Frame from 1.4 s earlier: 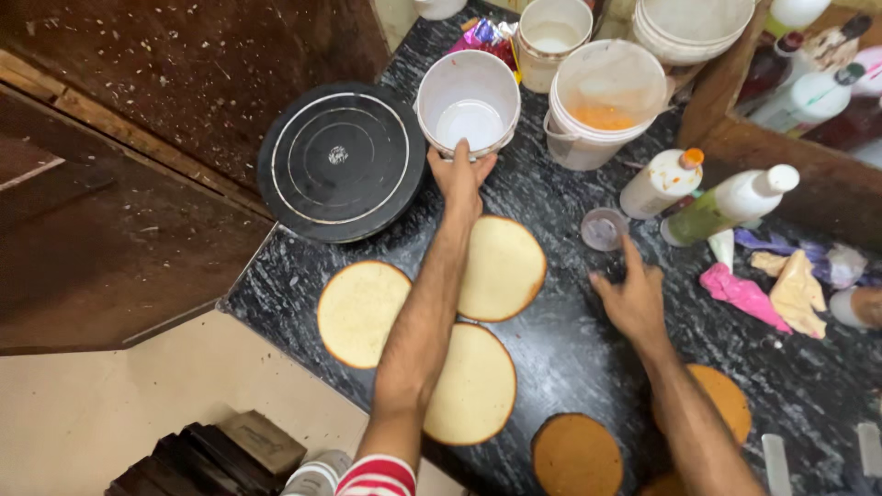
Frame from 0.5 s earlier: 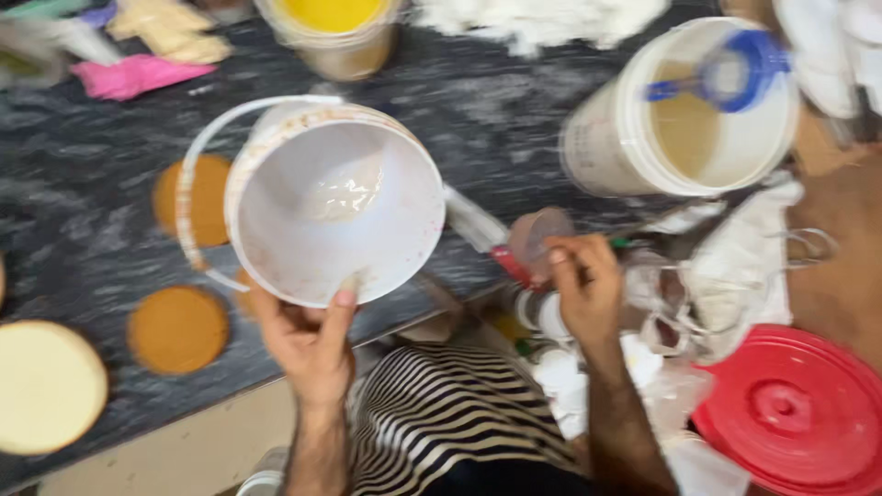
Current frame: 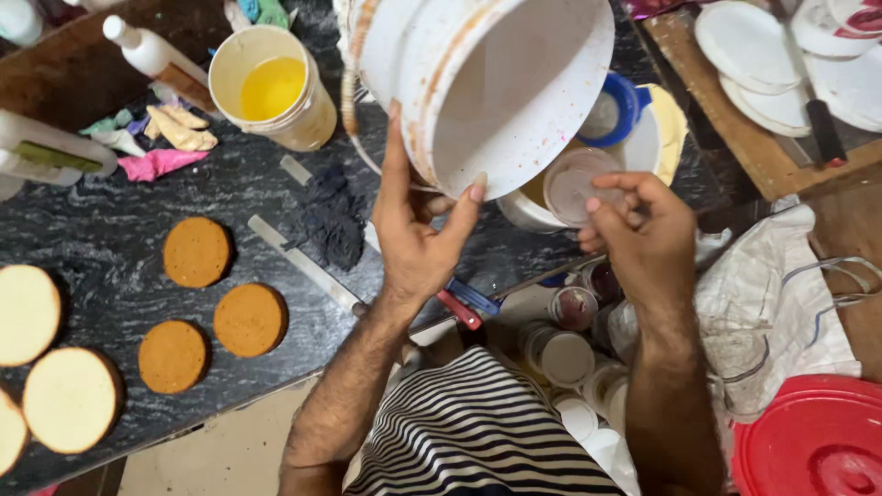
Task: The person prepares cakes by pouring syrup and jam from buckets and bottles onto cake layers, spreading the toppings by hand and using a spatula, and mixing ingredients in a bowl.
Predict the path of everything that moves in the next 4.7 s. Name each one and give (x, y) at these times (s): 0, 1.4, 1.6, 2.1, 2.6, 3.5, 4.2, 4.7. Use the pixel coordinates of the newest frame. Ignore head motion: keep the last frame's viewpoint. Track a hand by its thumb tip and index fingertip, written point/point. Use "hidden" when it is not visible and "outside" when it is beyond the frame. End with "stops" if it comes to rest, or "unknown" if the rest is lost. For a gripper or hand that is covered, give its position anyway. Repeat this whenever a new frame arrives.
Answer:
small white bucket: (482, 85) (514, 63) (405, 52) (403, 173) (414, 196) stops
small clear plastic cup: (583, 187) (547, 161) (526, 155) (624, 133) (610, 109) (555, 131) (534, 148) (478, 149)
blue strainer: (606, 110) (606, 110) (606, 110) (606, 110) (606, 110) (440, 191) (455, 203) (465, 207)
left hand: (472, 187)/(388, 109) (514, 168)/(472, 96) (389, 94)/(324, 44) (371, 209)/(357, 188) (488, 149)/(475, 101) (416, 241)/(401, 243) (407, 250)/(400, 258) (410, 253)/(402, 263)
right hand: (593, 202)/(596, 183) (581, 153)/(573, 141) (563, 161)/(558, 145) (666, 145)/(682, 135) (638, 131)/(652, 118) (562, 138)/(558, 119) (562, 149)/(554, 126) (508, 144)/(505, 121)

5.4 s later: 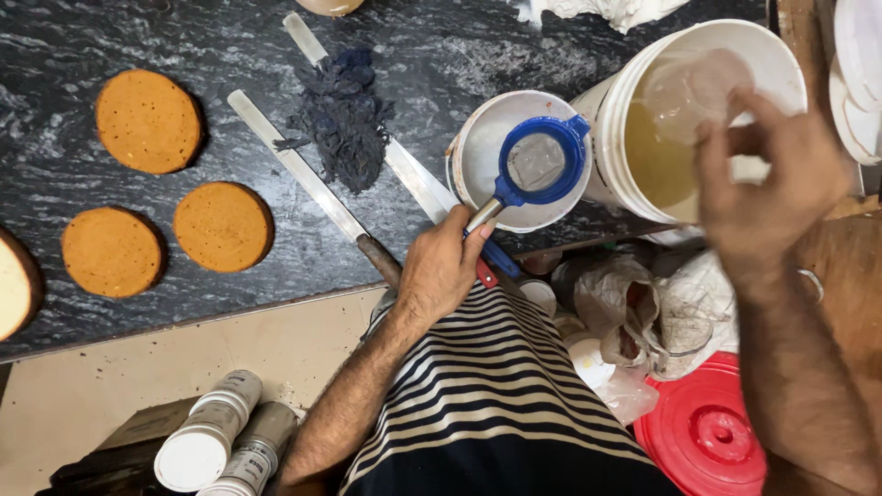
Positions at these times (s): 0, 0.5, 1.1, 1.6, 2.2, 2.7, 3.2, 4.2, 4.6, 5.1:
small clear plastic cup: (697, 94) (653, 144) (663, 134) (595, 141) (641, 148) (685, 122) (632, 125) (680, 124) (655, 132) (605, 156)
right hand: (724, 135)/(733, 119) (649, 167)/(638, 132) (696, 143)/(701, 104) (616, 174)/(613, 173) (638, 157)/(628, 131) (718, 137)/(719, 93) (648, 151)/(651, 139) (715, 138)/(715, 102) (692, 149)/(701, 110) (631, 189)/(634, 191)

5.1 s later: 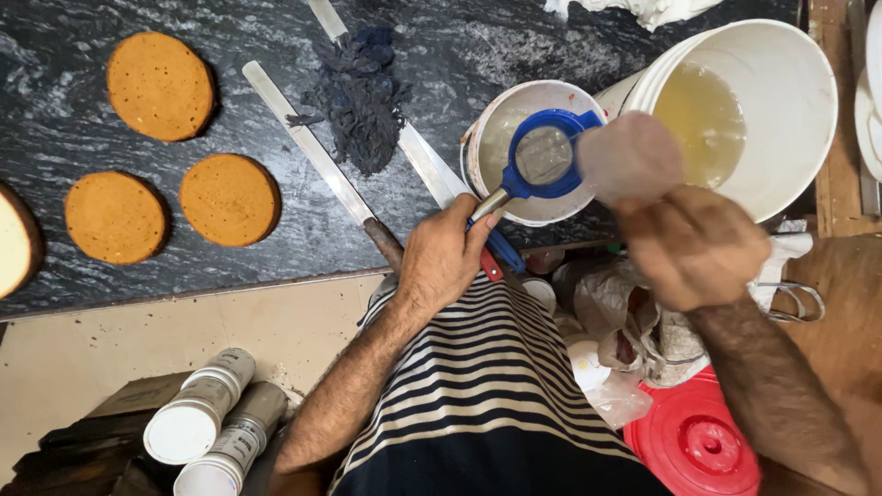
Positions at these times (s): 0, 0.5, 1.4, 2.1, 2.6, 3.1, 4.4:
small white bucket: (535, 153) (535, 153) (535, 153) (539, 156) (528, 182) (504, 149) (504, 149)
small clear plastic cup: (630, 158) (768, 135) (752, 178) (814, 176) (505, 192) (501, 155) (508, 133)
blue strainer: (544, 156) (559, 137) (786, 99) (763, 72) stops
left hand: (494, 216)/(473, 219) (504, 205)/(484, 209) (733, 105)/(729, 68) (496, 152)/(469, 116) (444, 167)/(442, 137) outside outside
right hand: (652, 194)/(656, 196) (774, 175)/(806, 148) (767, 204)/(788, 199) (779, 204)/(797, 216) (523, 195)/(537, 200) (512, 185)/(522, 198) (527, 153)/(536, 165)

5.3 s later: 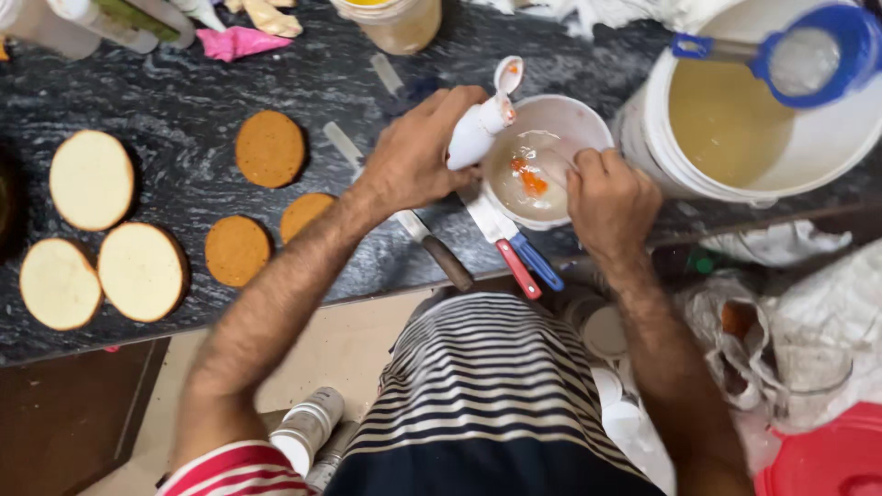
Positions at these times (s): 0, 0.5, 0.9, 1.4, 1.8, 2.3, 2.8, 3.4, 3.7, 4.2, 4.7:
small white bucket: (549, 161) (549, 161) (549, 161) (549, 161) (549, 161) (545, 151) (510, 150) (473, 150) (456, 152) (431, 153) (425, 155)
small clear plastic cup: (558, 163) (529, 188) (512, 177) (519, 114) (504, 107) (510, 166) (486, 97) (460, 152) (450, 172) (414, 81) (396, 130)
white bottle of orange flavoring: (478, 131) (314, 66) (318, 18) (340, 44) (319, 34) (285, 18) stops
left hand: (467, 167)/(475, 103) (321, 62)/(275, 31) outside (307, 2)/(293, 5) unknown
right hand: (567, 169)/(578, 164) (525, 187)/(519, 170) (519, 191)/(506, 169) (545, 116)/(537, 92) (528, 126)/(514, 111) (513, 173)/(500, 153) (510, 102)/(505, 74) (460, 138)/(451, 128) (449, 155)/(437, 141) (435, 88)/(432, 67) (411, 150)/(397, 142)

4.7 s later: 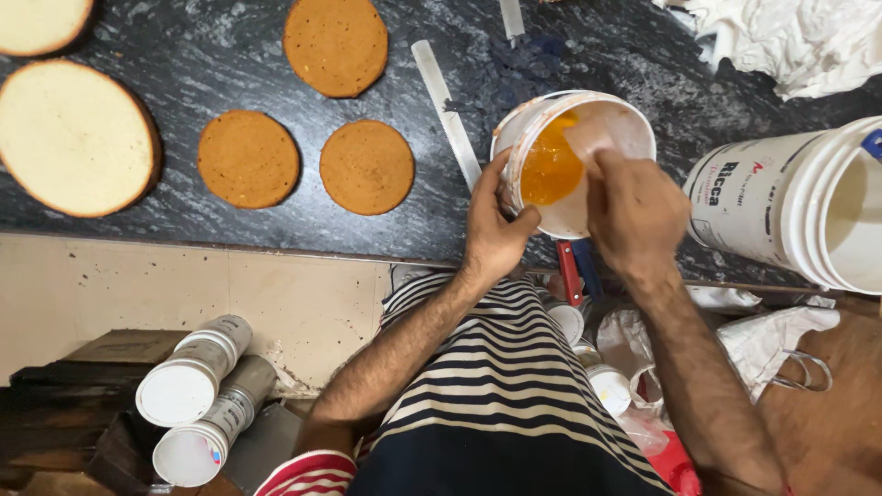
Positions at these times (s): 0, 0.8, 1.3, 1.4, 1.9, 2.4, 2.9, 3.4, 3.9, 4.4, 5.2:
small white bucket: (575, 164) (422, 115) (187, 62) (99, 34) outside outside outside stops
small clear plastic cup: (595, 142) (509, 122) (276, 30) (263, 31) (236, 22) outside outside outside outside outside outside
left hand: (533, 212)/(511, 152) (454, 185)/(414, 124) (300, 158)/(260, 95) (272, 151)/(226, 82) (174, 75)/outside outside (134, 47)/outside (141, 47)/outside (144, 59)/outside (107, 46)/outside (128, 85)/(42, 30)
right hand: (597, 169)/(599, 160) (514, 125)/(513, 105) (309, 57)/(284, 39) (281, 48)/(259, 31) (236, 21)/outside outside outside outside outside outside outside

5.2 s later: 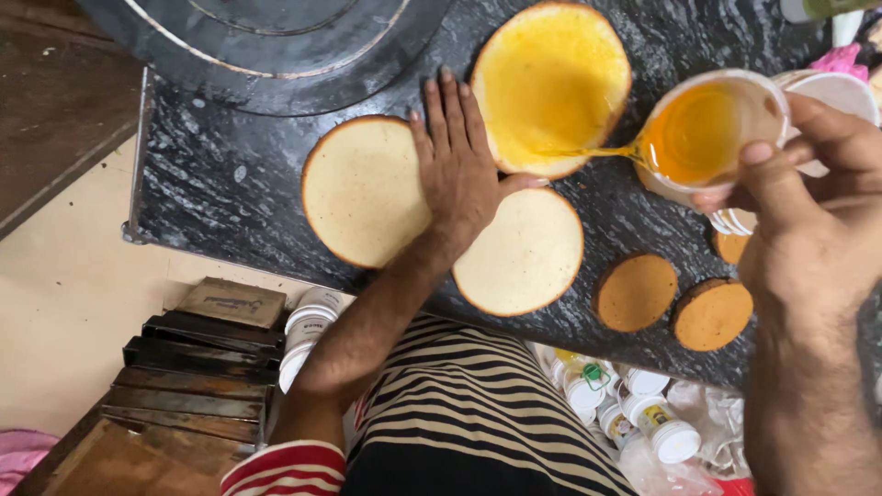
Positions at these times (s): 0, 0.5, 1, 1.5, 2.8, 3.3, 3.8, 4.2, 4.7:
small clear plastic cup: (712, 131) (779, 27) (718, 149) (752, 106) (739, 103) (748, 98) (833, 270) (761, 347) (727, 368)
left hand: (544, 190)/(468, 90) (566, 148)/(533, 17) (560, 207)/(477, 114) (586, 239)/(539, 128) (572, 267)/(550, 158) (484, 218)/(398, 146) (512, 210)/(447, 153) outside outside
right hand: (761, 150)/(783, 111) (847, 62)/(794, 74) (765, 163)/(787, 134) (799, 141)/(823, 102) (778, 127)/(801, 106) (739, 137)/(751, 148) (845, 298)/(846, 302) (769, 368)/(777, 366) (733, 390)/(743, 387)

